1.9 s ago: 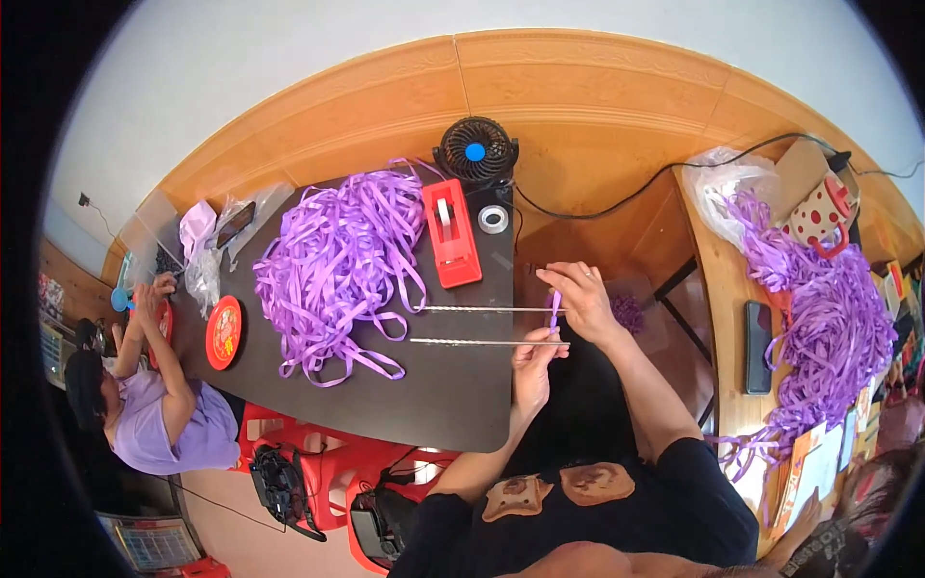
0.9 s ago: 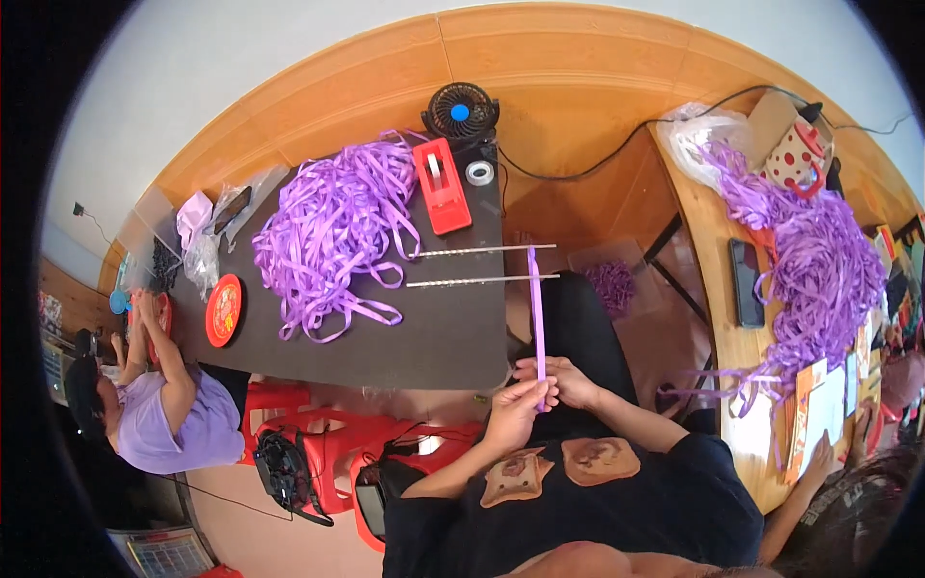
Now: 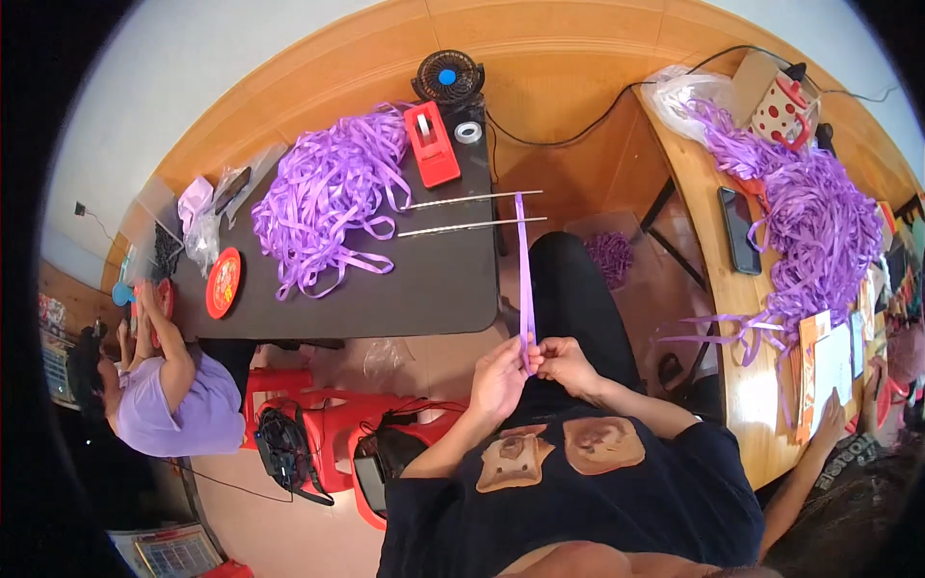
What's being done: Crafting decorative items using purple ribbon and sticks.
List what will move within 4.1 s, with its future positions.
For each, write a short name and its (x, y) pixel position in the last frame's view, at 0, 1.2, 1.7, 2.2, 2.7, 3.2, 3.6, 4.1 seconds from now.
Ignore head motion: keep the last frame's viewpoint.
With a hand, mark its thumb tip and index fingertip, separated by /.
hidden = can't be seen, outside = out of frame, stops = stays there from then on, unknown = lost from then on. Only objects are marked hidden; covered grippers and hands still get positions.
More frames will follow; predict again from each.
purple ribbon strip: (525, 283) (531, 285) (533, 279) (531, 270) (533, 273) (528, 229) (514, 200) (514, 180)
left hand: (515, 343)/(530, 338) (536, 309)/(534, 303) (538, 312)/(536, 312) (537, 317)/(534, 316) (538, 321)/(539, 318) (523, 297)/(533, 289) (540, 272)/(548, 267) (541, 269)/(549, 264)
right hand: (531, 363)/(532, 361) (537, 376)/(551, 370) (554, 346)/(560, 351) (542, 280)/(532, 262) (539, 273)/(528, 256) (525, 198)/(520, 195) (519, 182)/(519, 184) (517, 172)/(520, 170)

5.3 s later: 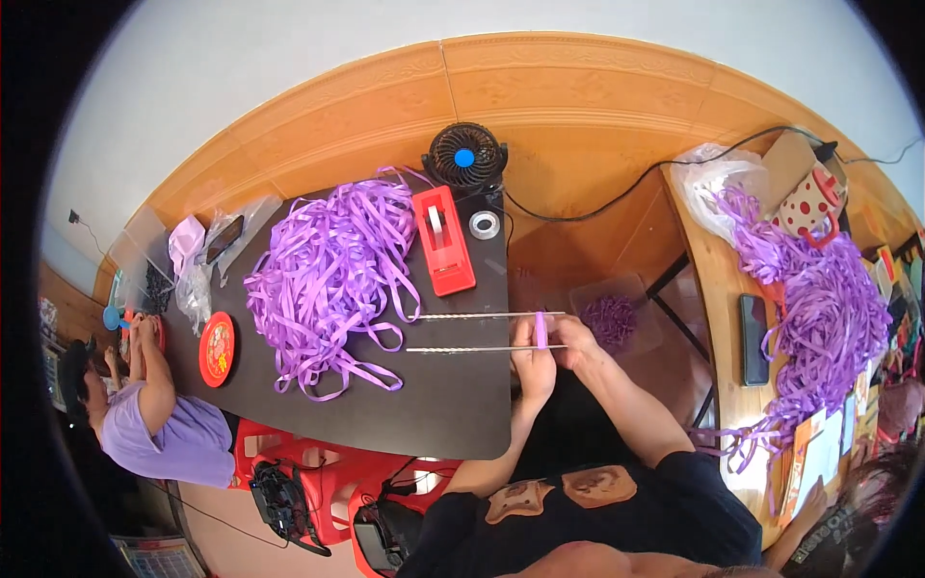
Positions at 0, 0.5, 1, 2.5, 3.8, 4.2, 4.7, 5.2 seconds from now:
purple ribbon strip: (541, 331) (541, 335) (541, 335) (540, 361) (543, 362) (546, 355) (541, 307) (541, 330)
left hand: (540, 323)/(546, 320) (540, 343)/(551, 337) (540, 343)/(551, 336) (537, 393)/(542, 391) (539, 416)/(543, 417) (554, 411)/(556, 401) (544, 339)/(539, 324) (541, 330)/(545, 324)
right hand: (542, 318)/(536, 317) (581, 383)/(582, 373) (552, 398)/(549, 378) (554, 434)/(545, 421) (553, 412)/(546, 397) (564, 366)/(558, 360) (535, 293)/(539, 302) (538, 323)/(531, 326)

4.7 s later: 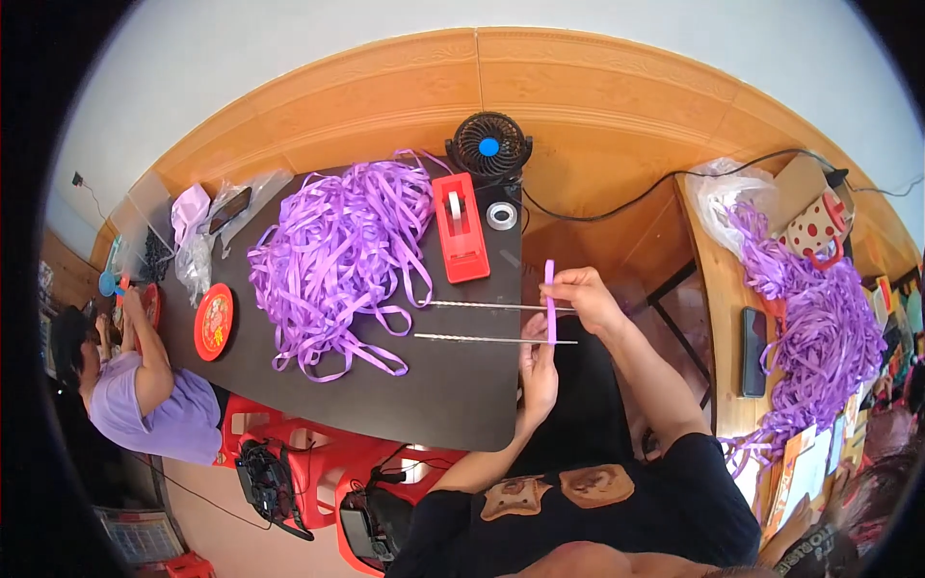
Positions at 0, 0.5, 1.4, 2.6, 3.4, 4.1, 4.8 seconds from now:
purple ribbon strip: (551, 303) (547, 326) (549, 318) (547, 328) hidden hidden (551, 327)
left hand: (550, 336)/(545, 320) (547, 327)/(552, 321) (551, 351)/(553, 345) (513, 333)/(557, 334) (521, 333)/(567, 334) (517, 334)/(558, 332) (519, 324)/(561, 328)
right hand: (546, 289)/(549, 298) (545, 319)/(538, 322) (549, 338)/(548, 341) (586, 306)/(583, 300) (466, 230)/(467, 235) (476, 263)/(481, 269) (562, 317)/(567, 321)

